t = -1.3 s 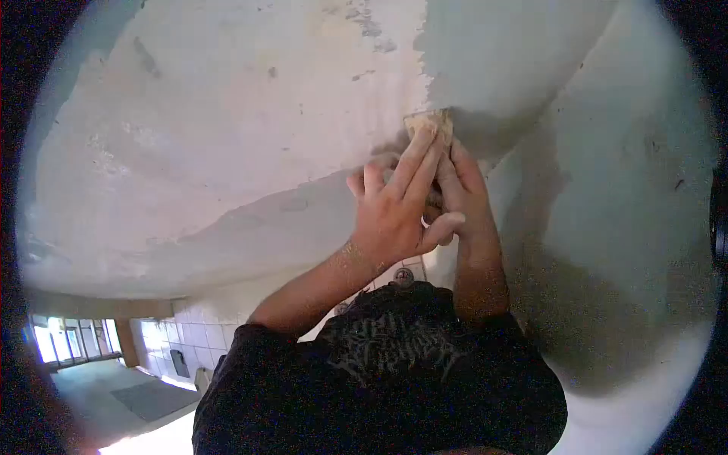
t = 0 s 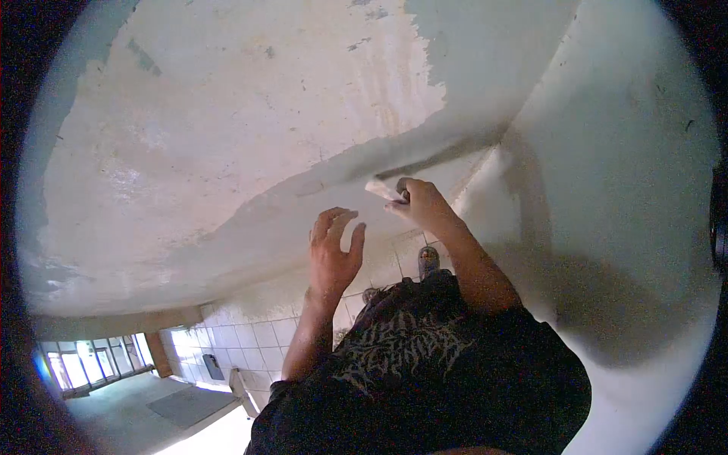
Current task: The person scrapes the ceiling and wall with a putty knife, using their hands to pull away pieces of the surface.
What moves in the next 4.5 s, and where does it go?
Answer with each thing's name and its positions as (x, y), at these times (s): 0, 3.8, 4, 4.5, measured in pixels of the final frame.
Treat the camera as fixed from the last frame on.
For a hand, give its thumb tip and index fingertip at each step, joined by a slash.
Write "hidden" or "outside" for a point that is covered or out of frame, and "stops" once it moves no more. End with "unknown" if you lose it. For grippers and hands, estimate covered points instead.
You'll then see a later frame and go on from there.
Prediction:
putty knife with wooden handle: (400, 198) (434, 150) stops
left hand: (359, 228)/(353, 215) (465, 182)/(430, 131) (468, 178)/(432, 125) (468, 178)/(430, 124)

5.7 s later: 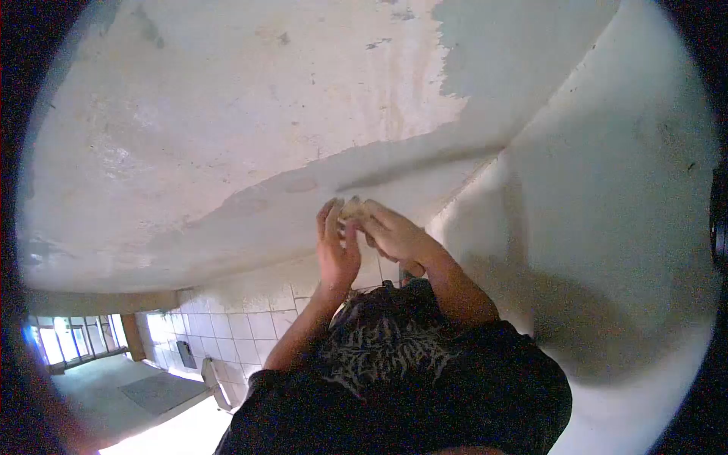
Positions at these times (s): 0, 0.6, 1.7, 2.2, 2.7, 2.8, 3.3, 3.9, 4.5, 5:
putty knife with wooden handle: (381, 230) (372, 223) (489, 199) (497, 171) (501, 149) (518, 151) (505, 156) (523, 159) (466, 216) (427, 239)
left hand: (349, 221)/(344, 203) (282, 238)/(277, 228) (442, 215)/(446, 215) (368, 203)/(322, 182) (365, 192)/(327, 168) (365, 191)/(327, 167) (371, 194)/(331, 171) (365, 193)/(325, 172) (366, 223)/(342, 197) (388, 190)/(395, 190)
right hand: (360, 219)/(356, 215) (388, 231)/(396, 226) (548, 182)/(528, 189) (527, 160)/(518, 169) (529, 144)/(528, 159) (536, 143)/(536, 157) (536, 152)/(538, 167) (537, 160)/(539, 172) (524, 220)/(490, 222) (457, 245)/(441, 224)

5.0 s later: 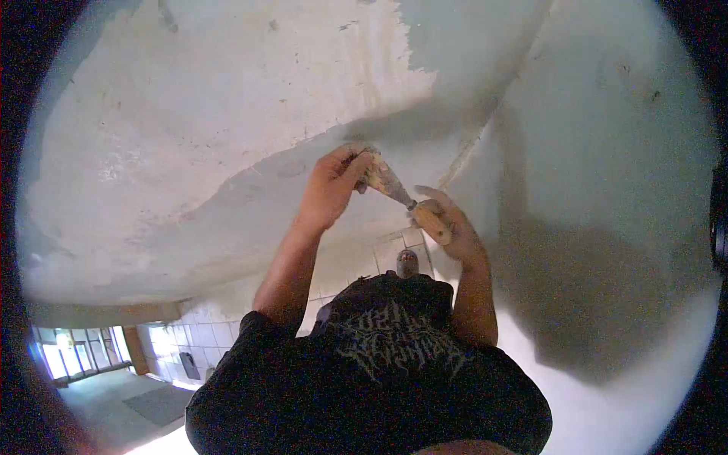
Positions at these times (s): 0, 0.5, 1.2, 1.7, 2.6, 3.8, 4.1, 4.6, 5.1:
putty knife with wooden handle: (408, 202) (429, 153) (424, 136) (419, 132) (428, 145) (404, 175) (423, 186) (428, 161) (416, 139)
left hand: (366, 155)/(373, 158) (425, 141)/(419, 110) (459, 165)/(418, 110) (460, 165)/(413, 110) (461, 174)/(418, 116) (385, 159)/(372, 149) (401, 147)/(385, 141) (439, 176)/(428, 127) (442, 168)/(412, 107)
right hand: (438, 206)/(422, 191) (417, 138)/(407, 137) (422, 123)/(408, 122) (422, 118)/(410, 115) (424, 113)/(412, 108) (400, 163)/(392, 169) (413, 168)/(405, 165) (416, 128)/(401, 123) (401, 111)/(386, 105)

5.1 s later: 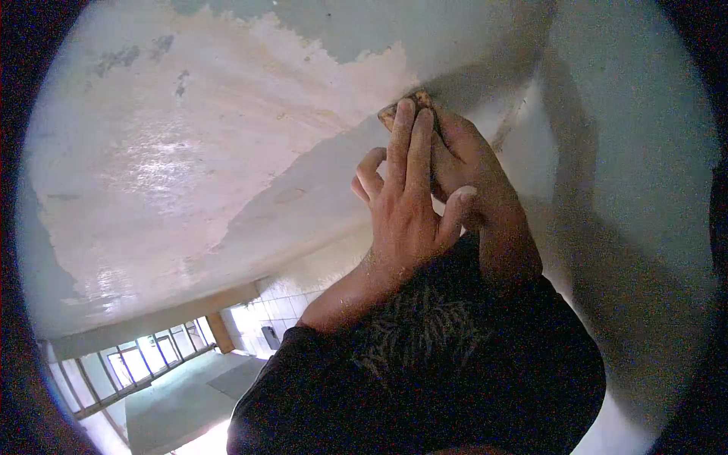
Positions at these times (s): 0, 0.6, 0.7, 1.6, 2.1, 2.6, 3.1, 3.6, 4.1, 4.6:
putty knife with wooden handle: (432, 157) (425, 154) (422, 154) (421, 132) (417, 136) (416, 140) (418, 150) (426, 153) (436, 166) (438, 167)
left hand: (469, 188)/(419, 116) (467, 184)/(416, 112) (465, 186)/(416, 111) (466, 168)/(416, 99) (462, 169)/(411, 103) (459, 168)/(409, 105) (458, 172)/(411, 113) (460, 175)/(414, 107) (462, 182)/(422, 120) (465, 180)/(421, 120)
right hand: (405, 126)/(389, 114) (399, 132)/(385, 110) (393, 136)/(379, 110) (393, 116)/(381, 98) (392, 117)/(379, 98) (389, 117)/(372, 102) (391, 124)/(378, 109) (395, 121)/(383, 112) (406, 136)/(402, 126) (406, 134)/(390, 127)

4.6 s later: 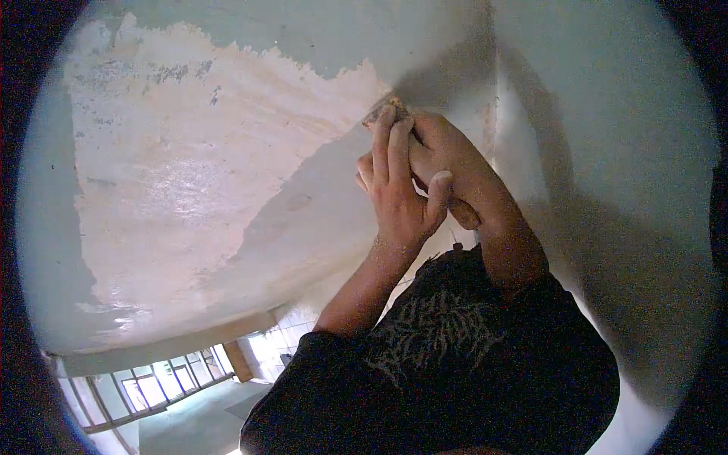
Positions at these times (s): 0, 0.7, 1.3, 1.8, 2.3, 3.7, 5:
putty knife with wooden handle: (422, 162) (418, 150) (417, 150) (426, 144) (423, 139) (433, 170) (434, 140)
left hand: (447, 169)/(401, 120) (445, 158)/(397, 116) (446, 163)/(398, 120) (458, 160)/(410, 115) (463, 151)/(414, 103) (415, 165)/(392, 139) (469, 161)/(424, 111)
right hand: (390, 135)/(378, 133) (385, 126)/(373, 121) (387, 131)/(376, 122) (395, 132)/(386, 116) (396, 115)/(384, 109) (400, 166)/(387, 154) (394, 123)/(381, 110)

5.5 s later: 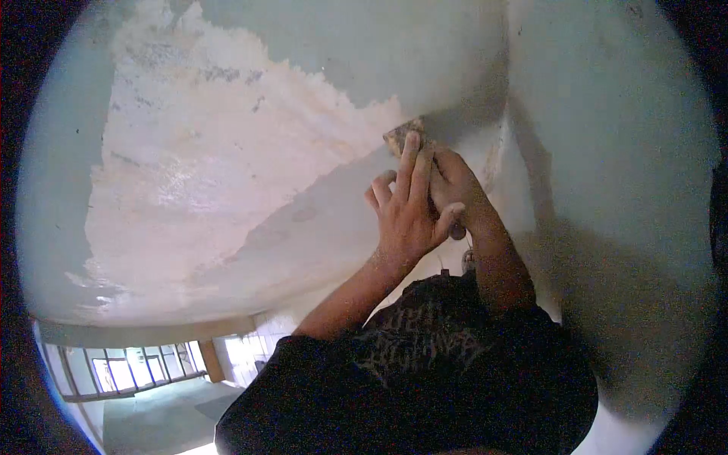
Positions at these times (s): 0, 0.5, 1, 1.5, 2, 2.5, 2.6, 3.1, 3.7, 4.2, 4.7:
putty knife with wooden handle: (430, 175) (429, 172) (431, 173) (433, 161) (448, 178) (436, 180) (434, 175) (421, 169) (427, 176) (431, 178) (439, 167)
left hand: (462, 202)/(421, 148) (464, 203)/(422, 143) (462, 200)/(424, 144) (460, 196)/(427, 139) (405, 214)/(396, 188) (453, 206)/(432, 155) (454, 203)/(429, 151) (452, 200)/(418, 141) (447, 205)/(416, 150) (458, 204)/(427, 145) (470, 198)/(433, 137)
right hand: (413, 150)/(400, 136) (415, 151)/(403, 140) (418, 149)/(407, 136) (420, 145)/(414, 137) (442, 169)/(437, 167) (430, 160)/(424, 149) (427, 154)/(421, 144) (413, 142)/(403, 136) (412, 154)/(403, 144) (421, 151)/(414, 142) (432, 140)/(426, 128)

